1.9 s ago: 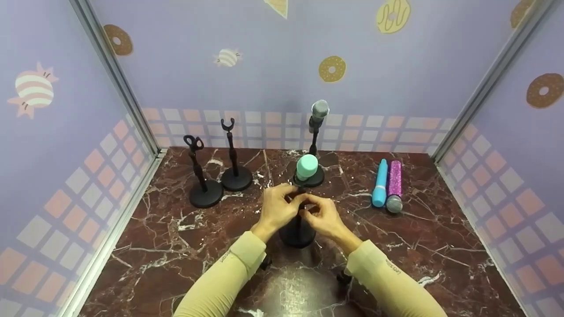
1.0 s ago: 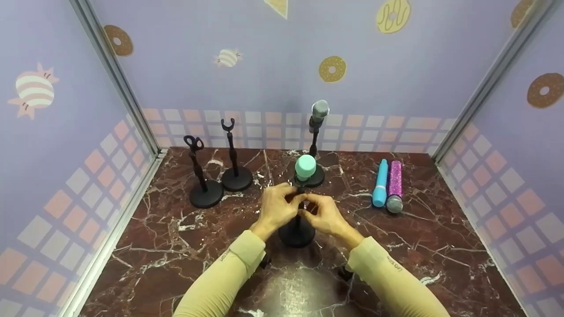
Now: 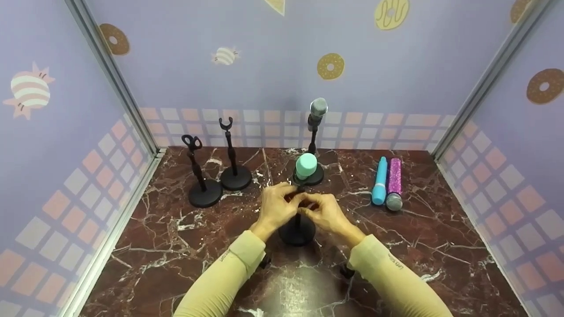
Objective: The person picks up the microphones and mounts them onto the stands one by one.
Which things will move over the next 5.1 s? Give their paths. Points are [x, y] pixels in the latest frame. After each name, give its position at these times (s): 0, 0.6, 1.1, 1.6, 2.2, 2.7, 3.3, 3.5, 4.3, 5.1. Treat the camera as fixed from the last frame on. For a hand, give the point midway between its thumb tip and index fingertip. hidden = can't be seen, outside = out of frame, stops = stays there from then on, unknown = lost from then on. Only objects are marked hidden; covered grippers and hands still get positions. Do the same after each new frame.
mint green microphone: [305, 168] [305, 169] [306, 169] [316, 165] [332, 152] [342, 144] [347, 135] [349, 133] [353, 129] [354, 128]
black microphone stand: [298, 218] [299, 213] [299, 212] [308, 206] [322, 192] [331, 182] [336, 174] [337, 171] stops
left hand: [301, 191] [290, 213] [293, 226] [301, 220] [313, 207] [321, 199] [325, 192] [325, 190] [328, 185] [318, 193]
right hand: [296, 203] [299, 218] [298, 227] [306, 222] [319, 208] [329, 200] [334, 194] [334, 192] [338, 189] [338, 192]

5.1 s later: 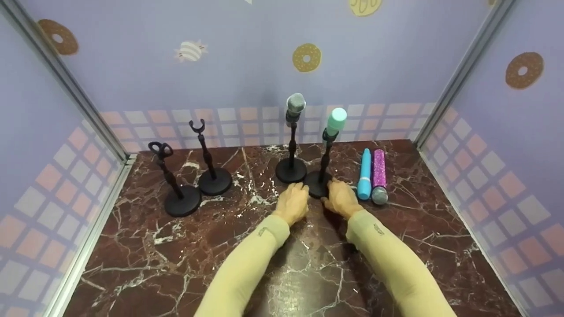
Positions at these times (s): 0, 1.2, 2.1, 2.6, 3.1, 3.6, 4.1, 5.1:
left hand: [302, 192] [218, 187] [173, 195] [166, 175] [167, 169] [164, 169] [165, 170] [170, 174]
right hand: [323, 189] [353, 183] [386, 184] [376, 184] stops

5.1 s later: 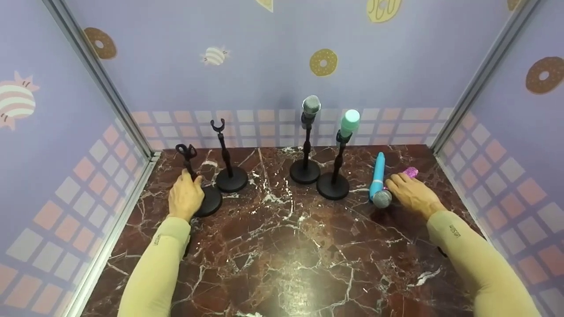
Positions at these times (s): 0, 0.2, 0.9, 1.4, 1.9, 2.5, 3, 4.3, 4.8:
black microphone stand with ring clip: [196, 182] [196, 184] [203, 189] [210, 192] [221, 197] [243, 203] [257, 207] [285, 218] [290, 219]
pink glitter microphone: [397, 186] [395, 183] [375, 186] [362, 189] [350, 192] [327, 188] [314, 183] [294, 174] [291, 177]
blue microphone: [378, 177] [378, 177] [383, 162] [392, 176] [458, 191] stops
left hand: [191, 170] [192, 171] [202, 180] [209, 183] [222, 186] [244, 195] [258, 199] [285, 214] [289, 215]
right hand: [389, 184] [388, 181] [368, 187] [359, 187] [347, 190] [324, 189] [309, 183] [289, 171] [290, 174]

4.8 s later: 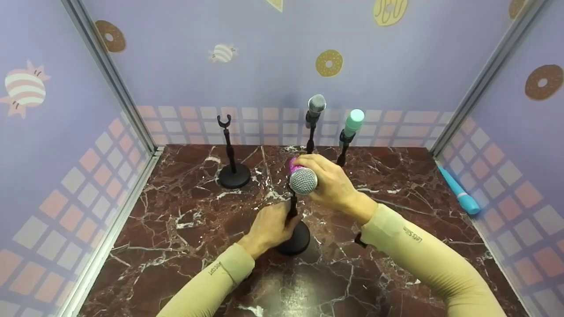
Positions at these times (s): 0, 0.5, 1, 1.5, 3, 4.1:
pink glitter microphone: [299, 172] [298, 176] [298, 176] [297, 176] [301, 180] [303, 183]
right hand: [295, 170] [292, 174] [293, 178] [291, 176] [292, 179] [297, 187]

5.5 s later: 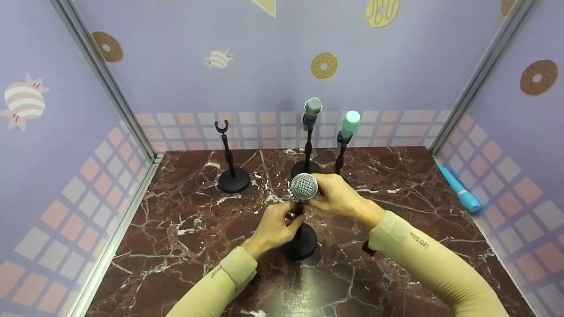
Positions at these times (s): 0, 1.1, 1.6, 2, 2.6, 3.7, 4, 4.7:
right hand: [300, 189] [297, 239] stops

